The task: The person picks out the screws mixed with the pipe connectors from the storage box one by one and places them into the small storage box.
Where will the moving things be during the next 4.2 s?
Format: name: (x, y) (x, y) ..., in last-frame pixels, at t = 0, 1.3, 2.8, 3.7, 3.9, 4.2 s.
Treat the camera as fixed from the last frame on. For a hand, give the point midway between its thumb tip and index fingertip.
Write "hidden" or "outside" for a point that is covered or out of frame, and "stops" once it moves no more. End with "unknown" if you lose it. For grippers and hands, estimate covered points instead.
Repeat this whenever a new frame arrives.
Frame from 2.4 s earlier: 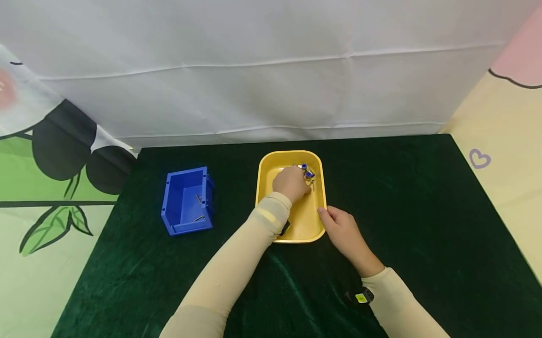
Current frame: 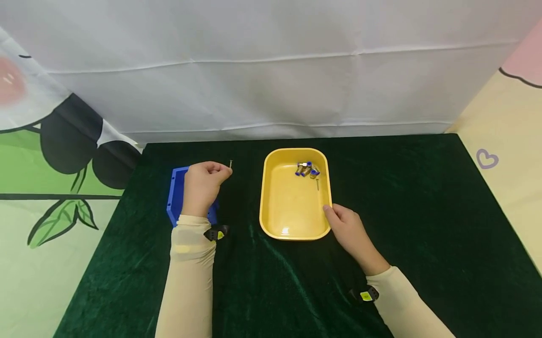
small silver screw: (231, 164) hidden (202, 215) stops
left hand: (222, 170) (215, 174) (302, 163) (311, 184) (310, 186) (306, 183)

